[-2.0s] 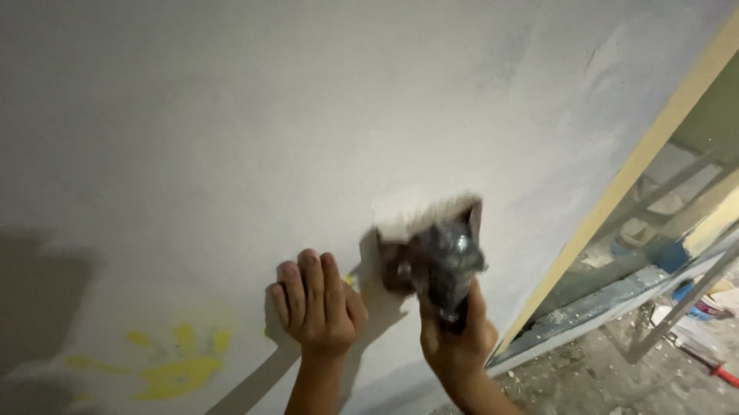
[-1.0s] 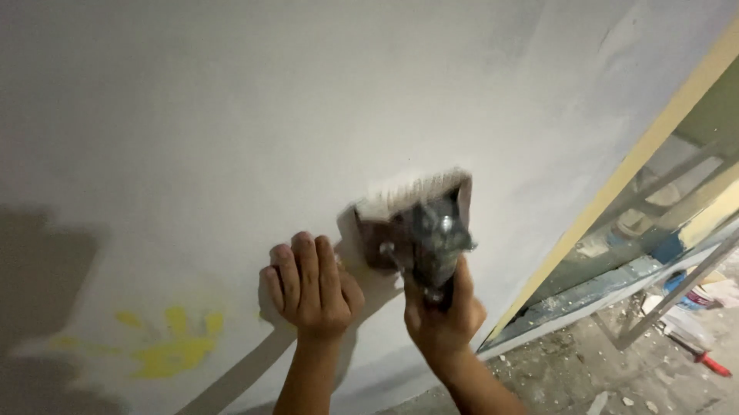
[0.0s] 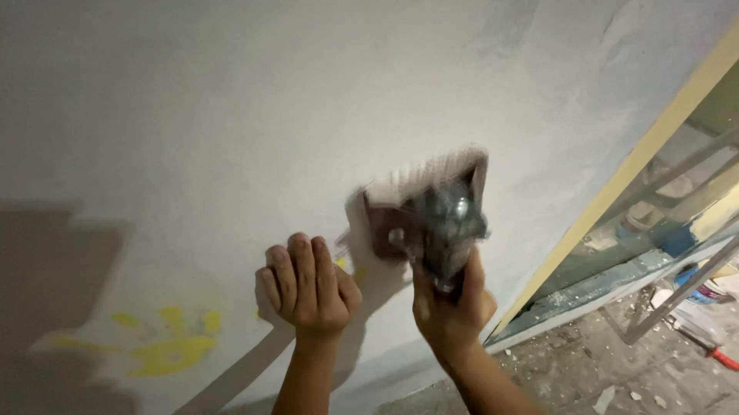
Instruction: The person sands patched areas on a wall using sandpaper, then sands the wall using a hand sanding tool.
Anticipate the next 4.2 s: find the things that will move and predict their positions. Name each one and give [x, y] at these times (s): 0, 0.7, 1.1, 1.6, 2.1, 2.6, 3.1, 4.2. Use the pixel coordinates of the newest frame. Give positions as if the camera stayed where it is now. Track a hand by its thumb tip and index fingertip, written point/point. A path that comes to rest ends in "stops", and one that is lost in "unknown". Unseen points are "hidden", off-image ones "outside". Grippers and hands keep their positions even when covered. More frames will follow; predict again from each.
dark hand sander with brown sandpaper: [432, 219] [427, 212] [429, 213] [432, 219] [423, 240] [421, 239] [414, 213] [416, 236]
right hand: [419, 263]/[470, 239] [413, 267]/[465, 243] [414, 266]/[466, 242] [414, 263]/[466, 239] [409, 270]/[460, 247] [407, 272]/[456, 248] [403, 261]/[454, 238] [402, 266]/[452, 242]

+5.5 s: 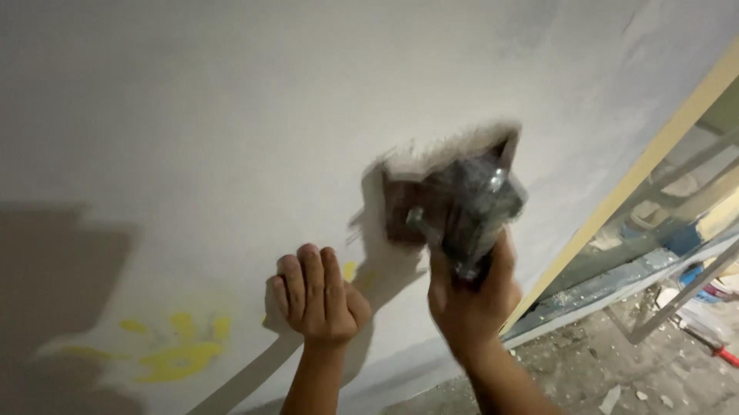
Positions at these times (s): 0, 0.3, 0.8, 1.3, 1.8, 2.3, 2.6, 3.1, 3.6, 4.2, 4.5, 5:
dark hand sander with brown sandpaper: [461, 198] [432, 249] [457, 215] [514, 186] [430, 238] [427, 240] [435, 234] [437, 227] [505, 180] [434, 237] [473, 187] [416, 243]
left hand: [336, 278]/[324, 246] [337, 280]/[324, 248] [332, 288]/[320, 255] [335, 294]/[319, 257] [337, 286]/[322, 252] [337, 282]/[322, 247] [338, 276]/[325, 245] [341, 278]/[325, 244] [339, 281]/[323, 248] [334, 280]/[320, 248] [334, 285]/[321, 253] [334, 287]/[319, 252]
right hand: [435, 247]/[492, 226] [419, 274]/[475, 251] [442, 256]/[492, 237] [463, 249]/[521, 228] [422, 273]/[470, 248] [430, 273]/[473, 251] [435, 262]/[481, 243] [431, 258]/[485, 236] [465, 236]/[519, 217] [428, 263]/[480, 242] [439, 251]/[493, 225] [409, 274]/[458, 251]

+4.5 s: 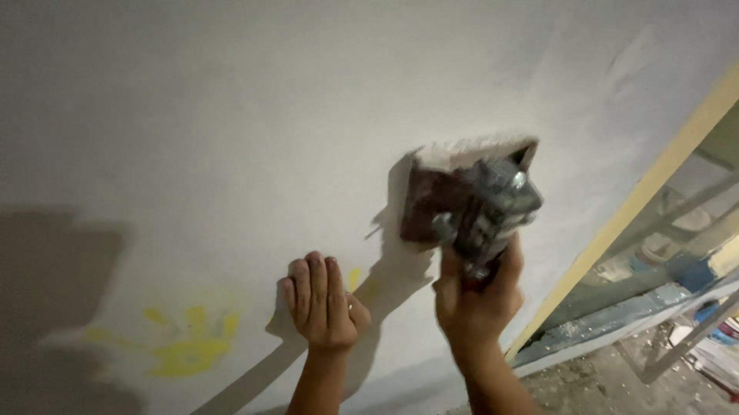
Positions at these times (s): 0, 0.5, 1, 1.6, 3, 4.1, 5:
dark hand sander with brown sandpaper: [476, 203] [418, 253] [412, 253] [522, 205] [426, 272] [462, 192] [498, 213]
right hand: [440, 263]/[493, 241] [410, 283]/[459, 264] [420, 285]/[465, 266] [466, 263]/[520, 244] [413, 290]/[464, 273] [429, 261]/[489, 240] [456, 262]/[502, 246]

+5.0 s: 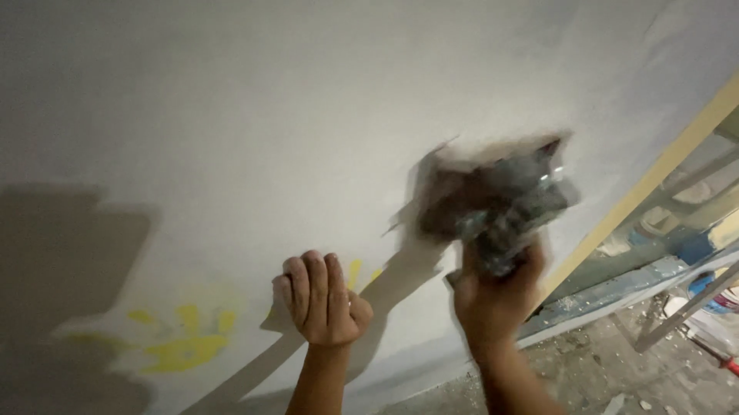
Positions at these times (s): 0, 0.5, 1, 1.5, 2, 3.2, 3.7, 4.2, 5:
dark hand sander with brown sandpaper: [501, 201] [423, 237] [426, 228] [490, 190] [530, 165] [505, 257] [559, 275] [561, 304] [553, 291]
left hand: [342, 289]/[329, 254] [341, 286]/[330, 251] [340, 283]/[329, 249] [343, 280]/[331, 247] [340, 283]/[330, 248] [346, 290]/[335, 255] [408, 309]/[408, 272] [437, 325]/[446, 287] [429, 316]/[441, 281]
right hand: [457, 252]/[505, 235] [432, 270]/[474, 244] [441, 259]/[488, 243] [470, 237]/[519, 222] [485, 226]/[538, 210] [495, 297]/[543, 268] [553, 316]/[588, 284] [551, 347]/[589, 317] [531, 337]/[580, 313]

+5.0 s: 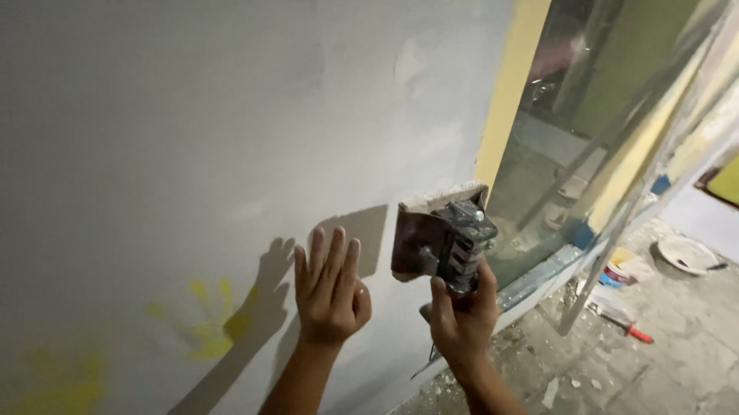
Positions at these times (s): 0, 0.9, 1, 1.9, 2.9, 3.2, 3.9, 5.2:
dark hand sander with brown sandpaper: [448, 239] [382, 154] [351, 203] [345, 209] [418, 158] [382, 178] [356, 239] [373, 212]
left hand: [346, 276]/[350, 239] [277, 249]/[265, 210] [277, 250]/[265, 212] [277, 264]/[269, 226] [274, 279]/[263, 243] [273, 278]/[263, 244] [281, 284]/[269, 248] [264, 207]/[241, 160]
right hand: [437, 282]/[471, 253] [371, 211]/[409, 182] [357, 231]/[393, 203] [352, 241]/[388, 208] [387, 215]/[422, 192] [375, 229]/[409, 201] [348, 258]/[390, 231] [365, 241]/[410, 209]

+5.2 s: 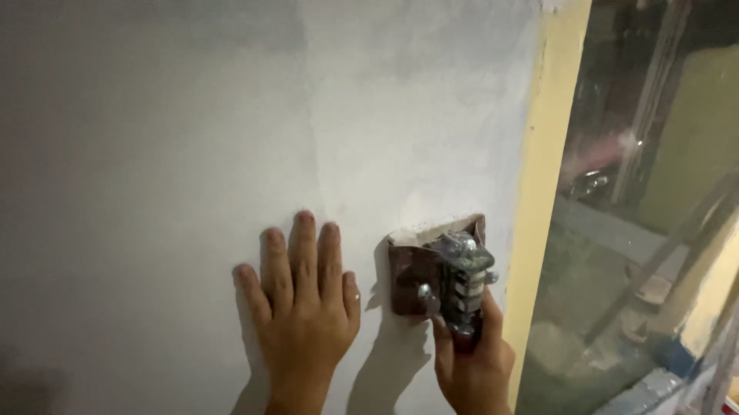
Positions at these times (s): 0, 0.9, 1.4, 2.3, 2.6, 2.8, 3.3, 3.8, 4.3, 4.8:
dark hand sander with brown sandpaper: [443, 276] [427, 252] [431, 231] [429, 213] [434, 234] [436, 256] [431, 286] [436, 254] [451, 217] [492, 207]
left hand: [342, 268]/[325, 226] [346, 268]/[324, 224] [348, 272]/[328, 227] [344, 275]/[325, 231] [344, 276]/[323, 232] [347, 275]/[326, 232] [353, 278]/[332, 234] [353, 282]/[331, 237] [355, 281]/[333, 237] [344, 288]/[336, 240]
right hand: [436, 306]/[482, 270] [427, 291]/[468, 256] [427, 279]/[469, 248] [426, 269]/[468, 237] [431, 279]/[470, 248] [432, 291]/[475, 261] [426, 310]/[469, 279] [432, 293]/[476, 259] [447, 269]/[492, 234] [475, 261]/[513, 230]

